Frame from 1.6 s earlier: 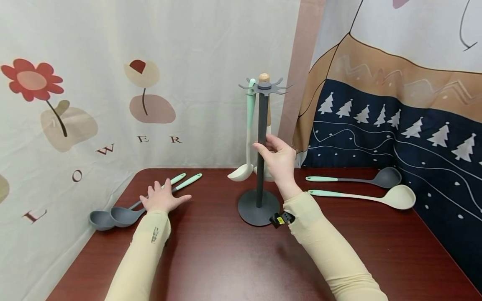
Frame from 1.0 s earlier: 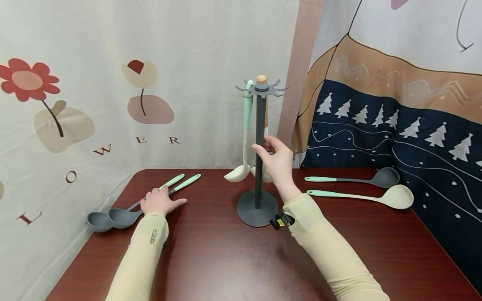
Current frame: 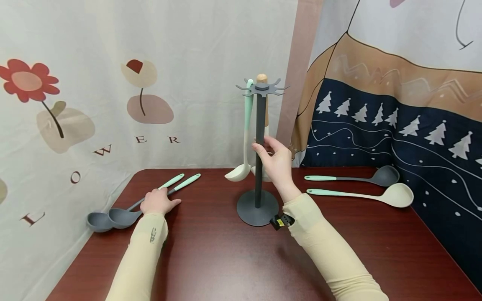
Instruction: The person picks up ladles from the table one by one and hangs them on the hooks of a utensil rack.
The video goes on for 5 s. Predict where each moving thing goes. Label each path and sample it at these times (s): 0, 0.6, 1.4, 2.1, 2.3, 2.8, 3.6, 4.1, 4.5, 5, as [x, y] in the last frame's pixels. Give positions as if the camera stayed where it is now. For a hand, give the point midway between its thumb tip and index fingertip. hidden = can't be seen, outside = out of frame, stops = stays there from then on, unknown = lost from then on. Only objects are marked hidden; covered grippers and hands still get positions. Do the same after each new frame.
gray ladle with mint handle: [155, 203] [157, 203] [164, 198] [176, 191] [180, 188] [189, 180] [199, 169] [205, 164] [212, 156] [217, 149]
left hand: [167, 198] [159, 199] [167, 194] [178, 187] [181, 185] [186, 179] [194, 168] [200, 163] [208, 158] [213, 151]

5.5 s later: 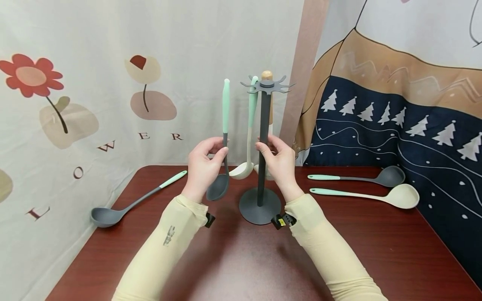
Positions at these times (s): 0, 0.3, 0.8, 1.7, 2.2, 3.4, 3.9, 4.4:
gray ladle with mint handle: [225, 143] [228, 140] [233, 140] [239, 143] [243, 144] stops
left hand: [221, 145] [223, 143] [228, 142] [234, 146] [238, 147] [228, 148] [218, 150] [209, 155]

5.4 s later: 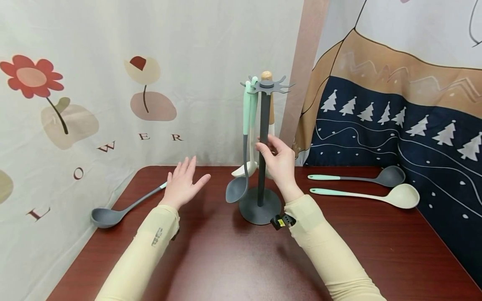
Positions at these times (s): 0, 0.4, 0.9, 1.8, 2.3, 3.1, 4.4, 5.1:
left hand: [195, 166] [186, 169] [175, 172] [163, 179] [155, 185] [148, 198] [140, 202] [140, 202]

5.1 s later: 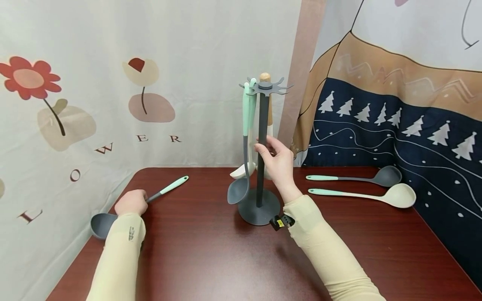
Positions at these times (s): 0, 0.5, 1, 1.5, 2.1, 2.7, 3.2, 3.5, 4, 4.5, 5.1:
gray ladle with mint handle: [141, 204] [148, 202] [158, 198] [167, 196] [176, 194] [188, 193] [193, 192] [194, 190] [197, 187] [203, 179] [212, 168]
left hand: [138, 204] [144, 203] [155, 198] [163, 197] [170, 195] [182, 195] [187, 195] [188, 194] [192, 192] [197, 187] [207, 178]

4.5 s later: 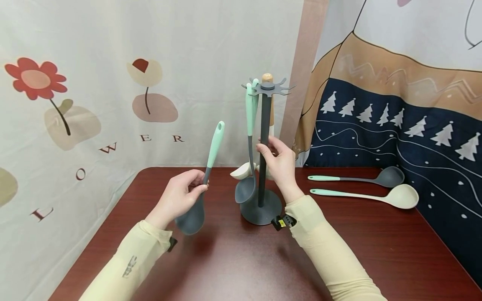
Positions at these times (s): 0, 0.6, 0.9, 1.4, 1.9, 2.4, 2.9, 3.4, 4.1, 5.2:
gray ladle with mint handle: [206, 179] [214, 168] [221, 164] [237, 160] [247, 164] [250, 163] [253, 160] stops
left hand: [200, 187] [209, 178] [216, 174] [231, 173] [242, 176] [245, 174] [248, 171] [242, 153] [238, 110] [243, 86]
right hand: [252, 143] [252, 142] [252, 142] [252, 143] [252, 143] [252, 143] [252, 143] [252, 143] [255, 145] [269, 163]

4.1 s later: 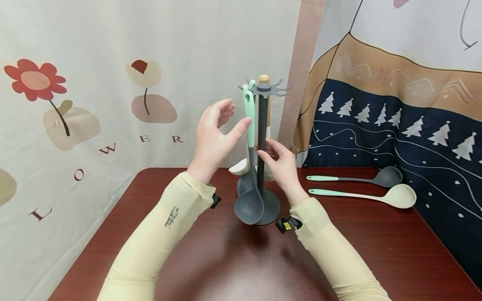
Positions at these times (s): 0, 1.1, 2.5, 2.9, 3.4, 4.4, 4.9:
left hand: [234, 111] [239, 87] [241, 91] [241, 90] unknown
right hand: [252, 145] [267, 163] [305, 182] [315, 184] [325, 188] [335, 194] [338, 195]

